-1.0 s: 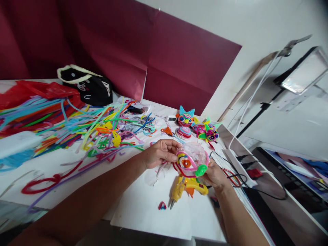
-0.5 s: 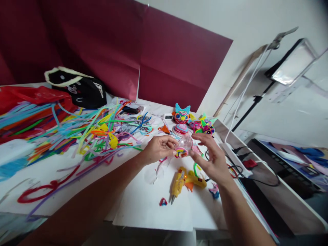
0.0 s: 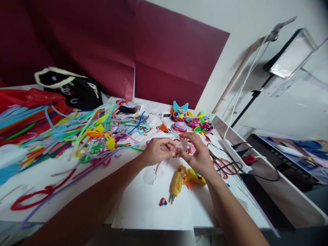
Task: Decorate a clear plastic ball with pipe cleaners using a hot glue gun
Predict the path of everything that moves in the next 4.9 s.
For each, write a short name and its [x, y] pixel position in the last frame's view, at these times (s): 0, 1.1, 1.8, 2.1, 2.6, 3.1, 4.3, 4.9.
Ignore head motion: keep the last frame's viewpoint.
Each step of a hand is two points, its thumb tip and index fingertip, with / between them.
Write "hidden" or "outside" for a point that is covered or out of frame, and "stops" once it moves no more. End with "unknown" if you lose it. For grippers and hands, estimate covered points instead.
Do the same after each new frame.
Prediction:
clear plastic ball decorated with pipe cleaners: [181, 146] [179, 146] [171, 141] [172, 143] stops
left hand: [175, 154]/[177, 149] [174, 150]/[173, 145] [160, 137]/[159, 133] [160, 139]/[160, 135] [162, 140]/[163, 135] [162, 140]/[163, 136] [156, 140]/[159, 133] [158, 140]/[160, 134]
right hand: [181, 149]/[179, 137] [184, 143]/[184, 133] [189, 147]/[184, 143] [186, 150]/[183, 147] [186, 149]/[184, 146] stops

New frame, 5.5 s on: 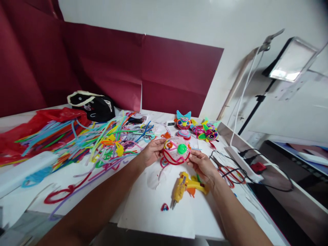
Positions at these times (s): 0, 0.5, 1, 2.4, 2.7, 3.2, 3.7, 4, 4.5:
clear plastic ball decorated with pipe cleaners: [177, 150] [178, 151] [179, 151] [178, 152] [179, 154] [180, 155] [180, 157] stops
left hand: [166, 146]/[167, 141] [167, 148]/[168, 142] [166, 149]/[168, 142] [174, 154]/[178, 153] [177, 158]/[180, 151] [179, 158]/[180, 156] [176, 158]/[182, 153] [177, 159]/[182, 154] [180, 158]/[182, 161]
right hand: [187, 156]/[189, 152] [188, 156]/[188, 152] [188, 156]/[189, 151] [182, 161]/[180, 148] [180, 160]/[178, 151] [180, 159]/[181, 160] [184, 156]/[185, 159] [184, 157]/[185, 159] [182, 159]/[183, 161]

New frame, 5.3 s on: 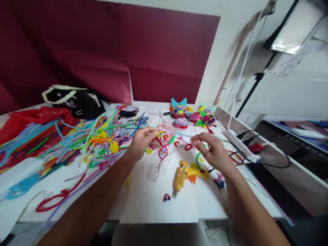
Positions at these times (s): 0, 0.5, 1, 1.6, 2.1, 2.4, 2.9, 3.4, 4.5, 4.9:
clear plastic ball decorated with pipe cleaners: [164, 135] [163, 137] [159, 136] [162, 138] [164, 139] [164, 139] [163, 134] [161, 128] [166, 135] [166, 135]
yellow hot glue gun: [186, 173] [185, 174] [189, 148] [185, 147] [189, 150] [188, 153] [187, 155] stops
right hand: [194, 143]/[191, 142] [197, 175]/[194, 175] [192, 160]/[194, 155] [181, 153]/[191, 148] [185, 157]/[188, 150] [184, 158]/[186, 151] [185, 160]/[186, 152] [186, 161]/[187, 153] [186, 160]/[185, 155] [187, 160]/[185, 157]

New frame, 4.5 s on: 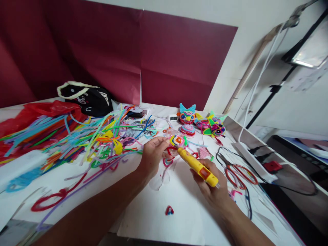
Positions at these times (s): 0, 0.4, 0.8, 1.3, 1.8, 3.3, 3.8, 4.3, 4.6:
clear plastic ball decorated with pipe cleaners: [176, 141] [176, 142] [175, 143] [174, 146] [175, 147] [176, 147] [175, 147] [173, 145] [169, 141]
yellow hot glue gun: [198, 167] [198, 167] [199, 167] [199, 167] [201, 165] hidden [203, 165] [206, 167] [194, 190]
left hand: [172, 141]/[169, 142] [171, 141]/[169, 142] [171, 141]/[169, 142] [169, 140]/[166, 141] [170, 140]/[166, 143] [171, 142]/[168, 143] [170, 141]/[167, 143] [167, 139]/[162, 142] [165, 136]/[160, 139]

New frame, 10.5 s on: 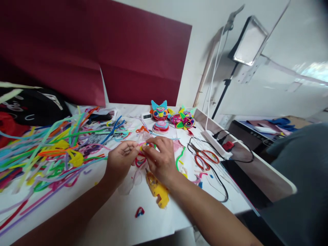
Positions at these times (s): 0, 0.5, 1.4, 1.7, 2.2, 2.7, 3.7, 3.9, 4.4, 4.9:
right hand: [144, 152]/[141, 151] [144, 151]/[140, 151] [145, 151]/[141, 151] [146, 152]/[142, 151] [146, 152]/[142, 149] [147, 152]/[142, 150] [148, 152]/[142, 148] [149, 150]/[144, 145] stops

